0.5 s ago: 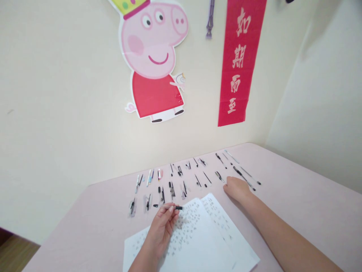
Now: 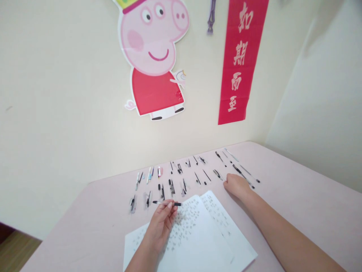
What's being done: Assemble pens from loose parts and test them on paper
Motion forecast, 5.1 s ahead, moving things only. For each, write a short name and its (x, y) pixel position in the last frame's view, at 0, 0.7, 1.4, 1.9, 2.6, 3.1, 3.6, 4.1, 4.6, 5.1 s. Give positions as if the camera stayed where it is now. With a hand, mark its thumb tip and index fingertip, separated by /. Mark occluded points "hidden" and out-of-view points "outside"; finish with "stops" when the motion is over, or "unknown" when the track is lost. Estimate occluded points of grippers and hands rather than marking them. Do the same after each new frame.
thin pen refill: (222, 179) (197, 202) (195, 202) (195, 202) (193, 212) (184, 208) (178, 201) stops
left hand: (172, 204)/(172, 202) (167, 201)/(166, 200) (168, 201)/(166, 199) (170, 201)/(168, 200) (180, 209)/(178, 206) (175, 206)/(174, 203) (170, 204)/(170, 201) stops
right hand: (228, 182)/(228, 183) (208, 206)/(206, 208) (207, 212)/(205, 214) (205, 210)/(201, 210) (192, 211)/(194, 208) (197, 195)/(199, 196) (226, 178)/(224, 178) (222, 179)/(223, 180) (222, 180)/(222, 180) (213, 183)/(211, 184)

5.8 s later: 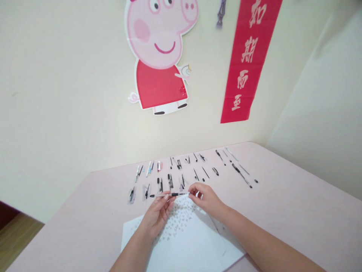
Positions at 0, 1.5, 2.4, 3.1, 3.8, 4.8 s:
small pen tip cone: (188, 193) (182, 195) (182, 196) (183, 197) stops
right hand: (191, 197)/(189, 195) (186, 198)/(183, 197) (183, 198)/(182, 198) (184, 200)/(183, 197) (184, 198)/(185, 203) (182, 198)/(185, 204)

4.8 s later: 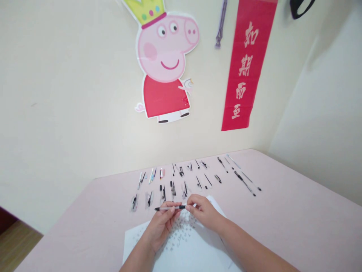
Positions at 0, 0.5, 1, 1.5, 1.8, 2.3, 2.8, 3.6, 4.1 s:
clear pen barrel with black grip: (172, 208) (172, 206) (176, 211) (210, 188) (219, 193) (218, 200) (210, 211) stops
left hand: (177, 208)/(176, 205) (176, 205)/(176, 204) (183, 213)/(182, 209) (186, 215)/(186, 210) (189, 218)/(188, 215) (194, 230)/(198, 230) (197, 235)/(203, 235) stops
right hand: (186, 205)/(189, 211) (191, 201)/(188, 202) (187, 212)/(187, 212) (202, 193)/(203, 196) (210, 195)/(209, 201) (206, 206)/(205, 207) (204, 223)/(201, 223) (201, 223)/(198, 223) (202, 224)/(199, 225)

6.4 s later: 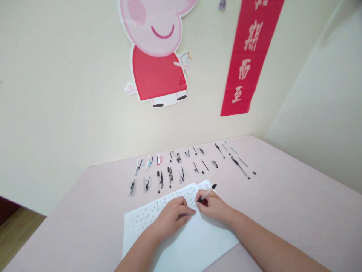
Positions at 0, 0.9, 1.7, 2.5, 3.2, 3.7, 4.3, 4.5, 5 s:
clear pen barrel with black grip: (206, 193) (206, 193) (206, 193) (210, 202) (181, 193) (177, 190) (177, 191) (174, 189) (177, 192)
clear pen cap with black clip: (215, 164) (215, 164) (215, 164) (215, 164) (215, 164) (215, 164) (215, 164) (217, 166) (204, 172)
left hand: (191, 217)/(197, 216) (191, 217)/(197, 216) (191, 217)/(197, 216) (190, 214)/(195, 214) (182, 197)/(183, 192) (179, 193)/(178, 190) (179, 194)/(177, 193) (175, 192)/(175, 189) (177, 195)/(178, 192)
right hand: (200, 204)/(197, 204) (200, 205)/(197, 205) (200, 204)/(197, 205) (199, 197)/(193, 195) (190, 191)/(182, 180) (211, 170)/(205, 161) (214, 171)/(211, 165) (216, 169)/(213, 162) (205, 170)/(205, 172)

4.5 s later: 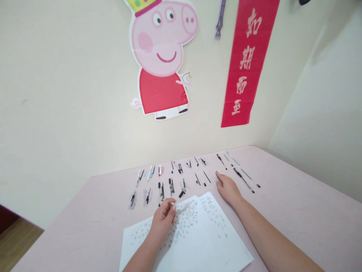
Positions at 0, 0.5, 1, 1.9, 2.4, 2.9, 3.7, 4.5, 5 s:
clear pen barrel with black grip: (175, 202) (179, 205) (181, 206) (182, 208) (182, 208) (182, 207) (175, 203) (202, 185) (232, 183)
clear pen cap with black clip: (219, 178) (206, 184) (198, 191) (193, 199) (191, 201) (191, 200) (168, 189) (194, 174) (226, 174)
left hand: (177, 206)/(176, 203) (178, 209)/(180, 206) (180, 211)/(182, 209) (180, 213)/(183, 209) (180, 213)/(184, 210) (180, 212)/(183, 208) (177, 204)/(175, 207) (188, 218)/(188, 216) (186, 219)/(189, 218)
right hand: (218, 181)/(215, 174) (207, 182)/(207, 184) (199, 189)/(200, 191) (193, 198)/(191, 200) (192, 198)/(192, 202) (193, 195)/(190, 196) (186, 213)/(183, 212) (207, 191)/(206, 193) (236, 188)/(236, 190)

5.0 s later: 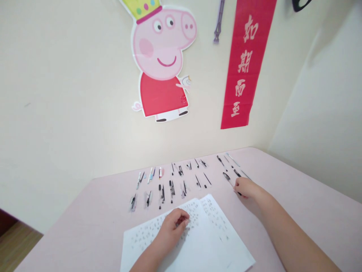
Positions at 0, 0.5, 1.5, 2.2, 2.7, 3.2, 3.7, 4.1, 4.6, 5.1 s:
plain clear pen barrel: hidden hidden hidden hidden (203, 189) (203, 190) (202, 196) (180, 206) (173, 207) (169, 203)
left hand: (187, 221)/(190, 221) (186, 221)/(190, 220) (186, 222)/(190, 221) (186, 223)/(190, 223) (186, 223)/(190, 223) (187, 223)/(190, 223) (185, 214)/(185, 211) (178, 206)/(180, 200) (180, 209)/(181, 208) (176, 204)/(176, 205)

